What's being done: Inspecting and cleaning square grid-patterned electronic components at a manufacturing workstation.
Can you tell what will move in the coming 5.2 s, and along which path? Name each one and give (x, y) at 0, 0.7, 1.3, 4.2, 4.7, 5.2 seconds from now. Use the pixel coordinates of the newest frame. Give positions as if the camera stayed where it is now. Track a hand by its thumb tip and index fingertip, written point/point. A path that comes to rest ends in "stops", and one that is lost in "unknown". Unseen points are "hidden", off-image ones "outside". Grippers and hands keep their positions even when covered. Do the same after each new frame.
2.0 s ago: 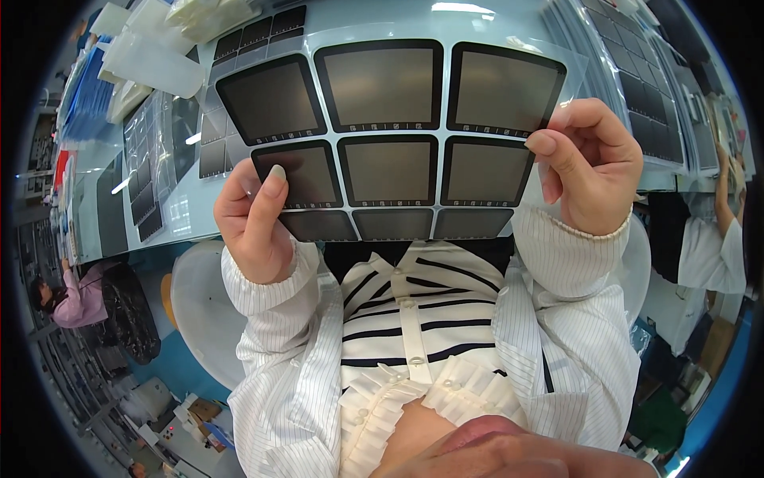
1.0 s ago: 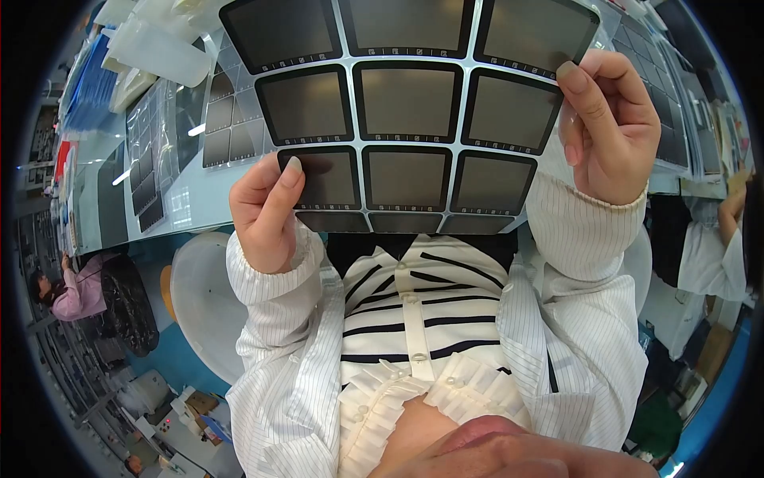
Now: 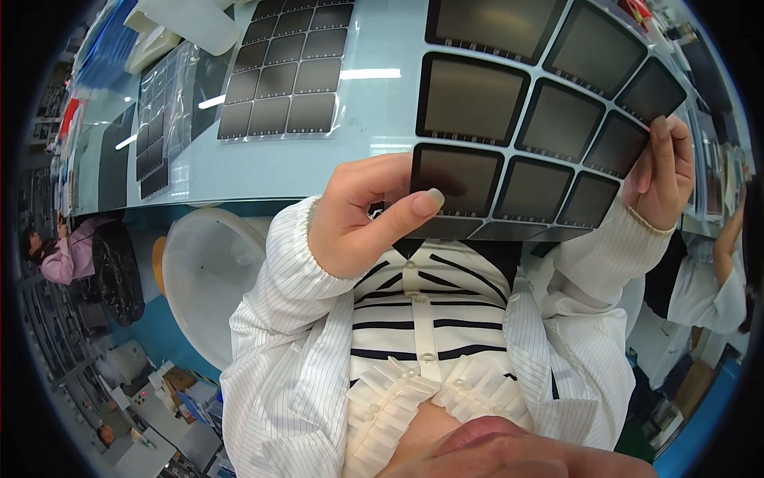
clear sheet with grid of black panels: (552, 122) (539, 114) (495, 113) (439, 75) (433, 77) (486, 93)
left hand: (432, 204)/(450, 186) (401, 198)/(409, 200) (351, 196)/(361, 202) (295, 139)/(303, 168) (292, 140)/(296, 108) (343, 148)/(339, 97)
right hand: (664, 128)/(659, 109) (677, 110)/(674, 88) (654, 99)/(646, 72) unknown

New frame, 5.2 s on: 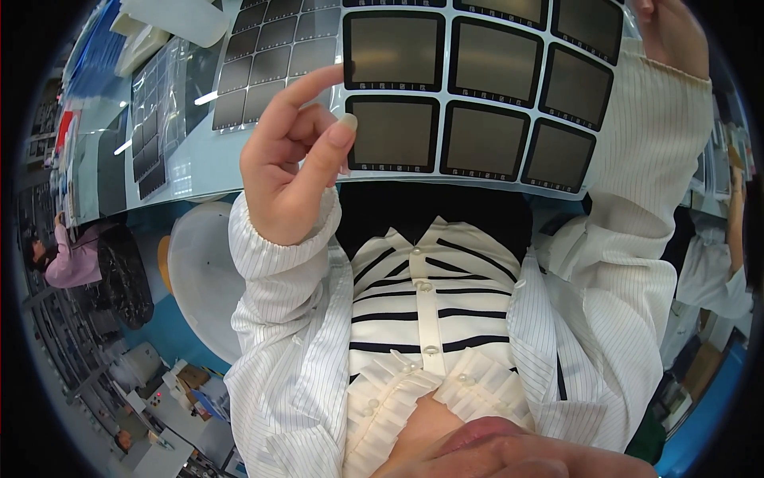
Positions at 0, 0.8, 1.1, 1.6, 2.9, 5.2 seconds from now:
clear sheet with grid of black panels: (492, 66) (470, 89) (458, 79) stops
crumpled white cloth: hidden hidden hidden (568, 49) (444, 19) (509, 42)
left hand: (344, 127)/(336, 74) (364, 150)/(362, 110) (376, 153)/(355, 101) (347, 147)/(356, 117) (351, 155)/(360, 111) (342, 142)/(362, 121)

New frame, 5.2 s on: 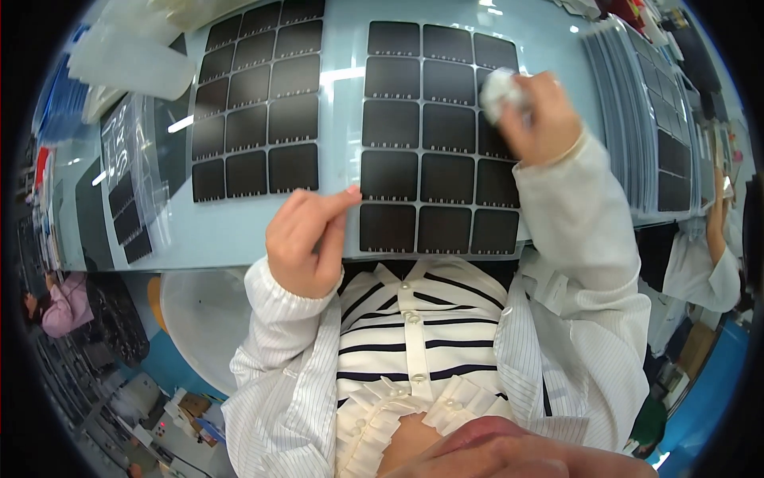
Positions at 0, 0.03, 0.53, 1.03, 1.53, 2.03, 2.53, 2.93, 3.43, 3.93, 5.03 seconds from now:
clear sheet with grid of black panels: (446, 129) (446, 129) (446, 129) (446, 129) (446, 129) (446, 129) (446, 129) (445, 132) (435, 128) (435, 136) (430, 137)
crumpled white cloth: (501, 94) (467, 124) (362, 236) (407, 213) (524, 144) (570, 99) (581, 110) stops
small stack of black panels: hidden hidden hidden hidden hidden hidden hidden hidden (469, 221) (443, 181) (407, 158)
left hand: (331, 217)/(350, 198) (331, 213)/(350, 194) (323, 194)/(334, 175) (320, 186)/(334, 166) (320, 185)/(333, 167) (326, 195)/(336, 176) (334, 225)/(354, 200) (421, 250)/(415, 213) (475, 236)/(449, 237) (440, 185)/(418, 205) (399, 157)/(393, 174)
right hand: (489, 122)/(492, 99) (476, 139)/(477, 115) (396, 241)/(367, 223) (428, 216)/(412, 195) (521, 155)/(529, 131) (576, 103)/(592, 82) (565, 211)/(542, 173) (515, 253)/(522, 254) (493, 225)/(496, 241) (519, 236)/(512, 217) (513, 176)/(516, 182)

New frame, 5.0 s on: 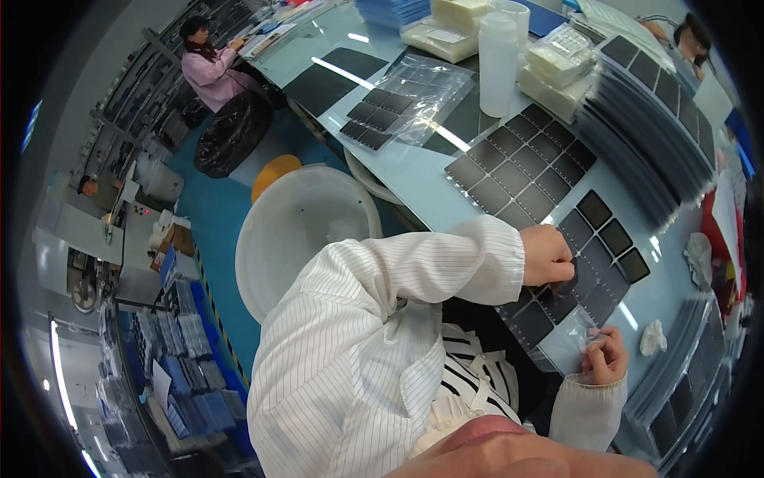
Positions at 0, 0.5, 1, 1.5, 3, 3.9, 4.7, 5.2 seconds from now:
clear sheet with grid of black panels: (579, 281) (582, 256) (588, 275) (578, 289) (574, 283) (589, 280) stops
small stack of black panels: (566, 277) (597, 298) (595, 278) (594, 258) (611, 265) (479, 139) hidden hidden
left hand: (565, 272)/(549, 279) (603, 307)/(579, 299) (591, 291)/(575, 279) (593, 252)/(573, 248) (642, 269)/(620, 261) (472, 123)/(470, 141) (372, 151)/(373, 155) (319, 117)/(307, 111)
right hand: (591, 345)/(588, 351) (602, 318)/(591, 319) (596, 315)/(591, 300) (597, 335)/(612, 305) (624, 278)/(624, 277) (637, 274)/(666, 253) (640, 283)/(653, 262) (618, 320)/(649, 286)

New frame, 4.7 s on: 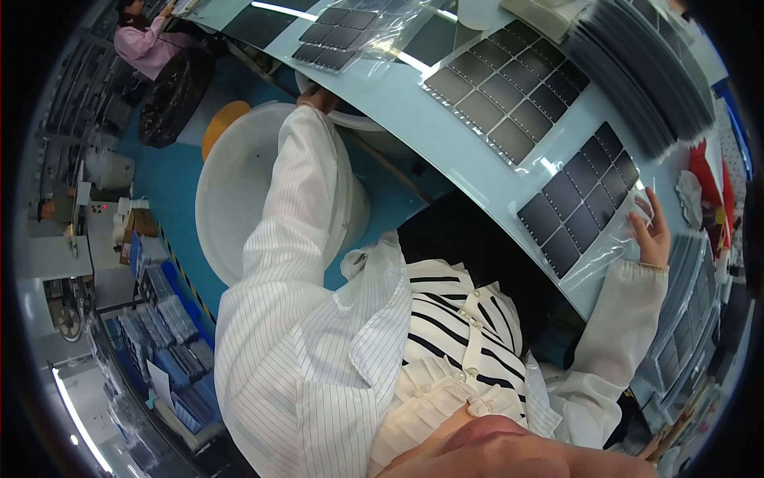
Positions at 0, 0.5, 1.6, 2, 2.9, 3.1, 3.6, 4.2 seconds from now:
clear film with a few black panels: (361, 24) (361, 24) outside (639, 129) (565, 200) (596, 217) (574, 140) (583, 162)
black square panel: hidden hidden outside (459, 23) (618, 252) (627, 311) (582, 281) (587, 281)
black square panel: hidden hidden (290, 17) (396, 75) (617, 307) (600, 266) (532, 112) (546, 154)
black square panel: hidden hidden outside outside (644, 172) (658, 218) (628, 153) (582, 87)
left hand: (325, 80)/(326, 85) (261, 52)/(246, 48) outside outside (604, 330)/(635, 246) (633, 219)/(632, 166) (511, 33)/(512, 20) (545, 75)/(546, 54)
right hand: (637, 211)/(646, 190) (619, 248)/(646, 215) (592, 297)/(631, 274) (575, 305)/(613, 281) (574, 297)/(628, 239) (599, 351)/(646, 268) (571, 303)/(598, 267) (578, 300)/(596, 279)

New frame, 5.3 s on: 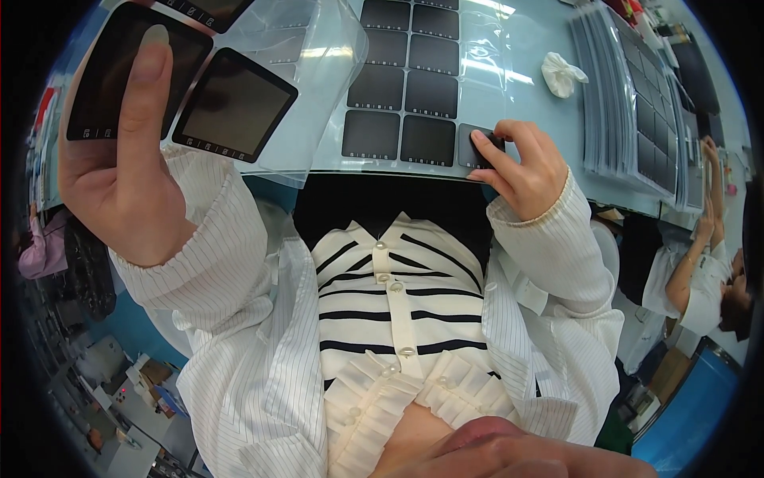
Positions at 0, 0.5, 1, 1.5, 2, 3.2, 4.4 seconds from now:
clear film with a few black panels: (239, 81) (249, 60) (340, 38) (344, 49) (187, 26) (212, 39) (320, 33)
black square panel: (235, 105) (259, 84) (391, 91) (456, 155) (503, 90) (482, 102) (510, 111)
black square panel: (209, 12) outside outside outside hidden outside (492, 54)
left hand: (140, 84)/(135, 63) (137, 64)/(144, 38) (249, 63)/(269, 2) (285, 68)/outside unknown
right hand: (481, 175)/(484, 138) (485, 176)/(494, 128) (382, 151)/(424, 30) (417, 235)/(444, 71) (500, 121)/(504, 65) (488, 127)/(491, 99) (463, 141)/outside

